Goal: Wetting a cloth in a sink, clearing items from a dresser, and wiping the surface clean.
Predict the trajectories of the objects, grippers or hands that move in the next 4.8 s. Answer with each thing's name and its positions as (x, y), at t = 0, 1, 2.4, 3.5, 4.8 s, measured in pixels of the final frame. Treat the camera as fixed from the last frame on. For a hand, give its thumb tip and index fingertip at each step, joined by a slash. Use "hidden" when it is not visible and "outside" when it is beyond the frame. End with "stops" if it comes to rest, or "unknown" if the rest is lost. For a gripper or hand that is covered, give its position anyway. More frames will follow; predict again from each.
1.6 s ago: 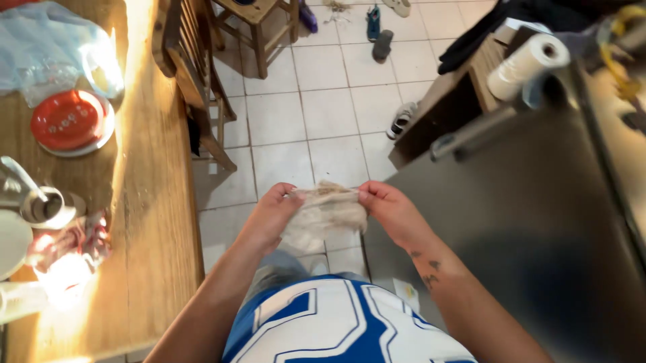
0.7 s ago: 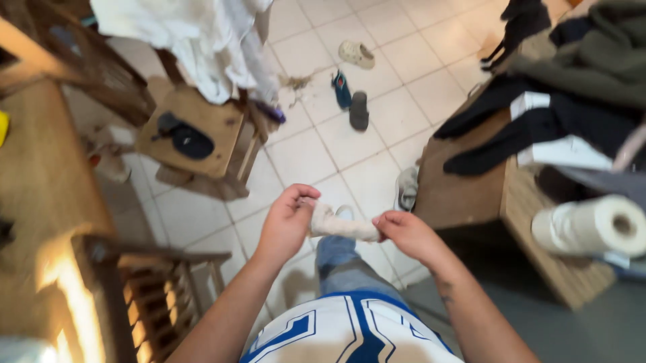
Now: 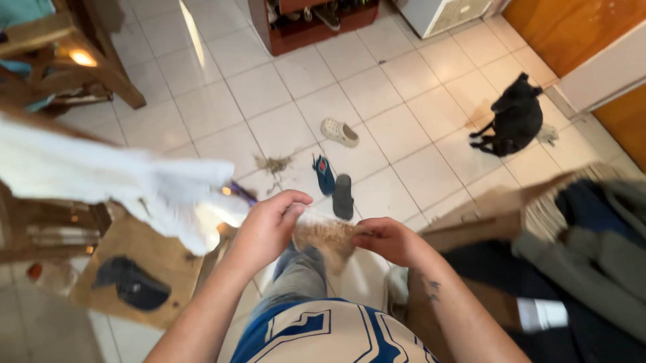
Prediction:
beige cleaning cloth: (326, 237) outside outside outside outside
left hand: (302, 210)/(313, 202) outside outside outside outside
right hand: (352, 239)/(358, 244) outside outside outside outside

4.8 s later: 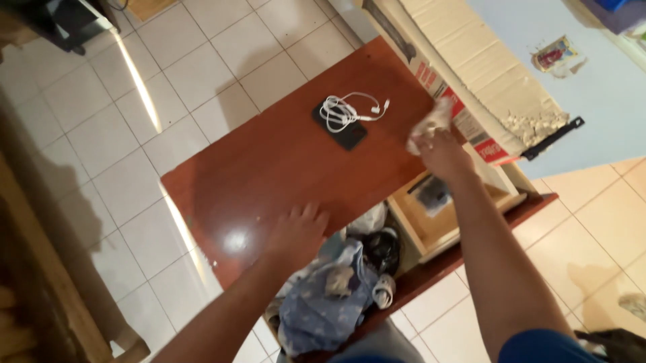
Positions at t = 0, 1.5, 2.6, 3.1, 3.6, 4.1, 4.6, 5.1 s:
beige cleaning cloth: (431, 128) (357, 146) (394, 174) (418, 125) (239, 136) (244, 195) (245, 144) (198, 252)
black phone with white earphones: (339, 123) (174, 258) (164, 357) (209, 326) outside (210, 362) outside outside
left hand: (324, 238)/(323, 215) (200, 262)/(159, 249) (168, 360)/(155, 345) (219, 328)/(199, 321) outside (222, 362)/(203, 358) outside outside
right hand: (418, 142)/(433, 136) (348, 145)/(352, 142) (404, 170)/(401, 162) (386, 133)/(408, 113) (222, 171)/(226, 132) (255, 235)/(236, 214) (231, 171)/(242, 144) (205, 286)/(191, 256)

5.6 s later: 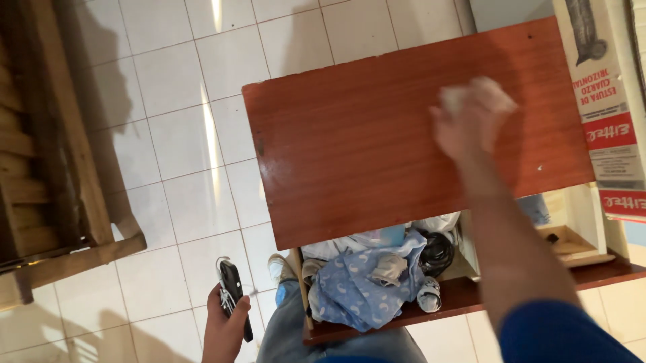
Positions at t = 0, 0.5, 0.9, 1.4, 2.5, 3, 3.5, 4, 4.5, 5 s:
beige cleaning cloth: (477, 101) (399, 194) (436, 73) (427, 189) (451, 187) (546, 122) (547, 20) (475, 226) outside outside
black phone with white earphones: (233, 294) (241, 271) (245, 280) (241, 268) (234, 316) (292, 275) (309, 278) (355, 262) (501, 310) (595, 195)
long cardboard heater box: (608, 96) (608, 96) (608, 96) (608, 96) (608, 96) (608, 96) (608, 96) (608, 96) (608, 96) outside
left hand: (244, 299)/(227, 286) (252, 276)/(235, 264) (256, 280)/(233, 266) (253, 270)/(228, 259) (248, 327)/(224, 307) (308, 281)/(280, 265) (334, 295)/(324, 285) (376, 283)/(346, 251) (510, 249)/(515, 227) (637, 165)/(623, 168)
right hand: (432, 113)/(470, 92) (390, 203)/(391, 181) (393, 86)/(410, 80) (422, 201)/(423, 184) (425, 200)/(453, 174) (508, 104)/(546, 100) (499, 27)/(517, 4) (513, 235)/(491, 224) outside outside

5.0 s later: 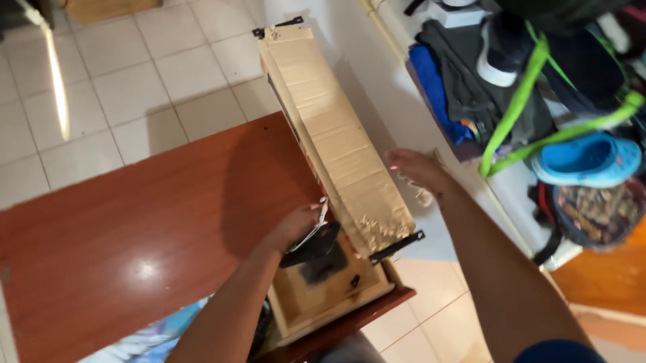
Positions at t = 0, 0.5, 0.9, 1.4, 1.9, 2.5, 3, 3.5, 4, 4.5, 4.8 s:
beige cleaning cloth: (418, 190) (390, 230) (363, 269) (319, 334) (234, 304) (192, 264) (213, 249) (334, 196) (368, 182) (256, 223) (193, 235)
black phone with white earphones: (311, 244) (346, 240) (243, 309) outside outside outside outside outside outside outside outside
long cardboard heater box: (333, 141) (333, 147) (227, 167) (74, 262) (68, 250) stops
left hand: (326, 215)/(332, 216) (357, 184)/(335, 202) (242, 236)/(214, 228) (54, 338)/(60, 338) outside outside outside (187, 349)/(207, 359) (249, 310)/(255, 337) (248, 331)/(239, 360) (250, 334)/(238, 362)
right hand: (390, 153)/(389, 152) (362, 159)/(358, 156) (255, 205)/(269, 193) (76, 300)/(115, 267) (253, 286)/(248, 275) (207, 288)/(204, 287) (192, 270)/(192, 240) (316, 213)/(317, 192) (365, 180)/(363, 182) (250, 234)/(247, 233) (189, 269)/(178, 241)

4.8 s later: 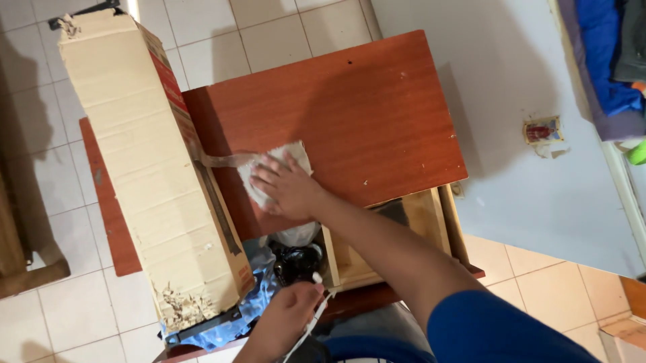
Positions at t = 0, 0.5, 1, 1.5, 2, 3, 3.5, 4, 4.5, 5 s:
beige cleaning cloth: (275, 173) (411, 67) (353, 77) (321, 58) (440, 114) (434, 152) (387, 226) outside outside outside
black phone with white earphones: (306, 348) (317, 289) (308, 283) (322, 270) (321, 271) (306, 318) (333, 321) (369, 320) (452, 270) (604, 286)
left hand: (320, 284)/(307, 309) (318, 266)/(324, 281) (303, 265)/(314, 287) (315, 252)/(323, 273) (318, 249)/(327, 271) (309, 266)/(302, 283) (341, 264)/(336, 271) (384, 255)/(384, 287) (420, 248)/(408, 238) outside/(553, 290)
right hand: (260, 205)/(251, 176) (389, 76)/(391, 62) (333, 85)/(336, 89) (290, 91)/(287, 58) (407, 134)/(422, 102) (401, 160)/(410, 133) (424, 200)/(418, 203) outside (455, 330)/(417, 253) (603, 301)/(569, 265)

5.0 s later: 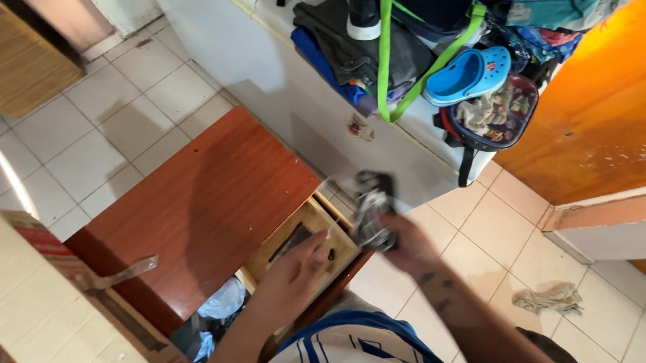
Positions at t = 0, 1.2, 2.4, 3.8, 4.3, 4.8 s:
black phone with white earphones: (374, 210) (473, 116) hidden hidden hidden hidden
long cardboard heater box: (50, 308) (50, 308) (128, 274) (120, 260) (124, 252) (122, 258)
red-fronted wooden dresser drawer: (254, 297) (254, 297) (254, 297) (256, 319) (242, 314) (249, 310)
left hand: (321, 252)/(324, 231) (166, 346)/(178, 334) outside/(68, 316) (120, 213)/(86, 213) (124, 219)/(93, 215) (131, 218)/(101, 213)
right hand: (380, 219)/(366, 207) (450, 139)/(458, 128) (342, 304)/(347, 303) (316, 276)/(317, 283) (254, 324)/(261, 321) (301, 267)/(311, 270)

